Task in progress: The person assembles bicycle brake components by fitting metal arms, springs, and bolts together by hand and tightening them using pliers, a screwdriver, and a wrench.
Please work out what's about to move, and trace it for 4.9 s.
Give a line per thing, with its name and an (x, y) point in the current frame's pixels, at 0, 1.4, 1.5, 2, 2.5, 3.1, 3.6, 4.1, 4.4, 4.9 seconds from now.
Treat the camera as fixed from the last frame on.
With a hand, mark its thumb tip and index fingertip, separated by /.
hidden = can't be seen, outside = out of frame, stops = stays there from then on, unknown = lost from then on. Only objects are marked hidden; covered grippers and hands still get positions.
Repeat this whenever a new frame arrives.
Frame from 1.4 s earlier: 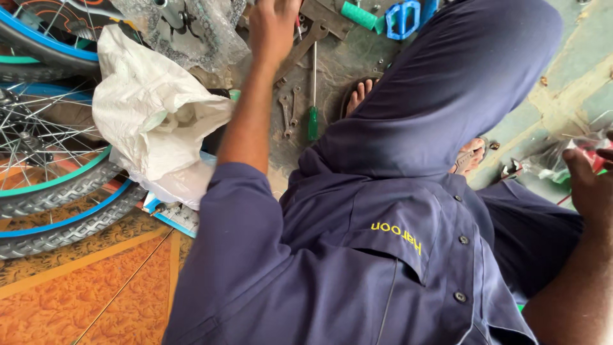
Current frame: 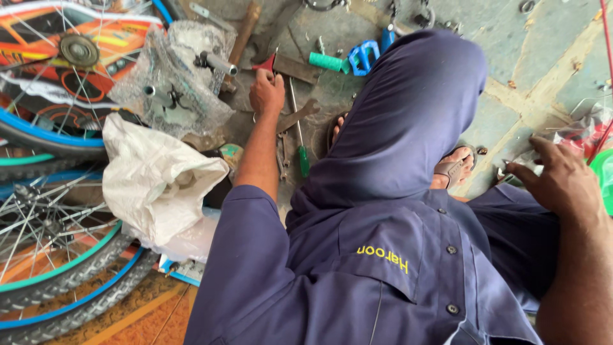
black bicycle brake caliper: hidden hidden hidden hidden (292, 133) (569, 94) (533, 57) (565, 42) (551, 48) (535, 88)
silver wrench: hidden hidden hidden (231, 176) (270, 97) outside (567, 93) (559, 94) outside (576, 84)
left hand: (279, 74)/(272, 76) (274, 130)/(266, 129) (279, 142)/(271, 143) (257, 138)/(252, 135) (281, 107)/(272, 105) outside/(593, 48) (531, 9)/(520, 31) (553, 67)/(583, 52) (556, 64)/(553, 50) (552, 116)/(545, 83)
right hand: (509, 167)/(537, 143) (506, 159)/(531, 133) (506, 161)/(531, 136) (508, 158)/(533, 134) (505, 148)/(527, 116) outside/(612, 84) (540, 102)/(542, 84) (522, 95)/(515, 91) (610, 91)/(592, 88) (567, 83)/(576, 91)

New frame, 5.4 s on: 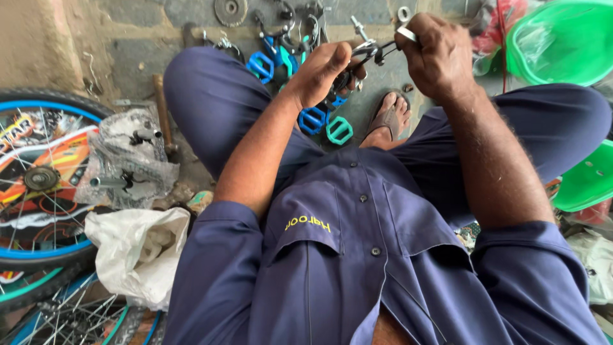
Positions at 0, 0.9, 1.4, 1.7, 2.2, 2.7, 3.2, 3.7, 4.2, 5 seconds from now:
silver wrench: (407, 34) (401, 49) (402, 43) (404, 45) (397, 55) (395, 48) (393, 57) (397, 49) (392, 56) (403, 43)
left hand: (340, 49)/(367, 58) (352, 62)/(365, 53) (359, 65)/(365, 53) (360, 67)/(365, 55) (357, 63)/(367, 57) (357, 64)/(368, 64) (357, 62)/(365, 61) (358, 63)/(367, 72) (359, 62)/(367, 72) (363, 61)/(367, 64)
right hand: (399, 36)/(414, 41) (397, 51)/(406, 47) (398, 47)/(407, 48) (395, 44)/(409, 53) (399, 47)/(408, 45) (392, 51)/(407, 60) (394, 59)/(401, 55) (392, 48)/(406, 66) (392, 54)/(403, 56) (397, 47)/(406, 53)

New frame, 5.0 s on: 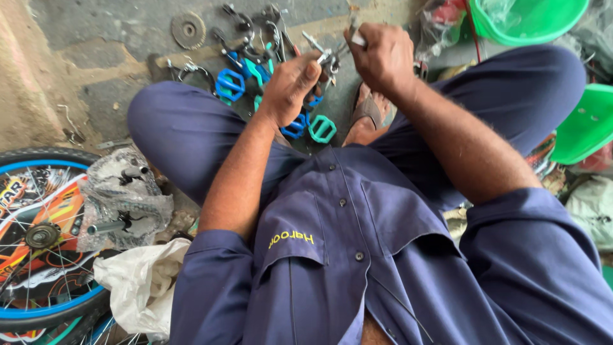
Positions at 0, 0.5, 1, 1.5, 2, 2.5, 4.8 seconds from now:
black bicycle brake caliper: (328, 60) (328, 64) (295, 39) (254, 25) outside (253, 11) (253, 11)
silver wrench: (356, 34) (358, 39) outside outside outside outside hidden
left hand: (315, 67)/(326, 64) (319, 73)/(326, 59) (308, 56)/(304, 31) (270, 16)/(252, 2) outside outside (194, 0)/outside

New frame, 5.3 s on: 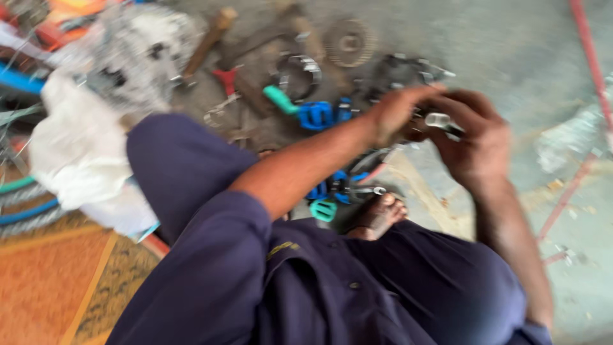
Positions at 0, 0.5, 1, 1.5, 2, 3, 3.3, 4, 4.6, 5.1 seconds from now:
black bicycle brake caliper: (407, 77) (407, 77) (407, 77) hidden hidden (398, 46) (407, 75) (358, 183) (366, 178) (362, 178)
silver wrench: (443, 123) hidden hidden hidden hidden (396, 252) (421, 264) (384, 238) (416, 236) (395, 237)
left hand: (432, 85)/(444, 109) (290, 67)/(286, 85) (194, 92)/(196, 102) (152, 63)/(164, 67) unknown
right hand: (429, 125)/(436, 106) (339, 206)/(370, 201) (373, 202)/(398, 203) (388, 241)/(395, 245) (388, 246)/(387, 259) (388, 241)/(397, 238) (403, 245)/(410, 242) (375, 215)/(389, 234) (401, 216)/(403, 225) (355, 203)/(364, 194)

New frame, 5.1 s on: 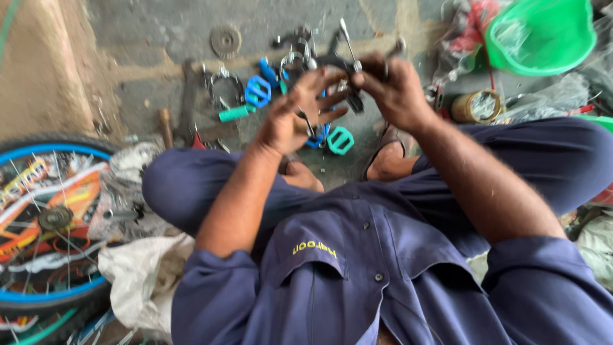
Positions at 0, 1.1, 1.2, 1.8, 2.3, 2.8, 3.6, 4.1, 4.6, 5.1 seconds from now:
black bicycle brake caliper: (340, 72) (286, 52) (288, 50) (292, 81) (302, 97) (331, 108) (313, 113) (331, 112) (313, 95) (314, 102)
silver wrench: (393, 56) (341, 131) stops
red-handled pliers: hidden (328, 69) (332, 73) (380, 63) (352, 88) (359, 93) (359, 105) (362, 104) (355, 108) (355, 102)
left hand: (298, 92)/(331, 67) (261, 59)/(288, 47) (259, 57)/(287, 43) (286, 77)/(307, 71) (287, 79)/(316, 87) (343, 130)/(303, 69) (302, 96)/(317, 100) (346, 165)/(346, 143) (302, 78)/(299, 85) (334, 149)/(322, 141)
right hand: (352, 80)/(351, 73) (334, 93)/(339, 88) (333, 98)/(338, 97) (367, 112)/(367, 97) (361, 120)/(362, 100) (360, 128)/(370, 124) (360, 143)/(367, 120) (363, 139)/(371, 129) (361, 148)/(360, 131) (361, 144)/(363, 131)

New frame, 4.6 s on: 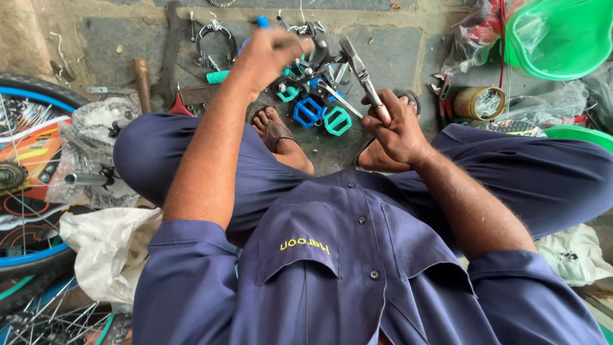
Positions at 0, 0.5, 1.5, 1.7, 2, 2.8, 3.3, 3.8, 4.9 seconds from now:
black bicycle brake caliper: (316, 59) (317, 68) (321, 74) (313, 54) (300, 41) (303, 20) (325, 62) (306, 67) (296, 49)
red-handled pliers: (363, 78) (362, 69) (359, 73) (361, 75) (351, 82) (346, 62) (355, 60) (348, 71) (358, 74)
left hand: (306, 38)/(299, 46) (338, 124)/(324, 114) (338, 110)/(335, 92) (305, 27)/(285, 18) (295, 30)/(293, 24) (272, 12)/outside (333, 95)/(351, 73) (296, 23)/(309, 44) (276, 22)/(273, 20)
right hand: (366, 124)/(366, 104) (365, 118)/(368, 103) (365, 122)/(367, 105) (366, 124)/(365, 103) (370, 117)/(373, 92) (357, 101)/(362, 83) (355, 97)/(360, 84) (357, 121)/(353, 99) (355, 93)/(364, 89)

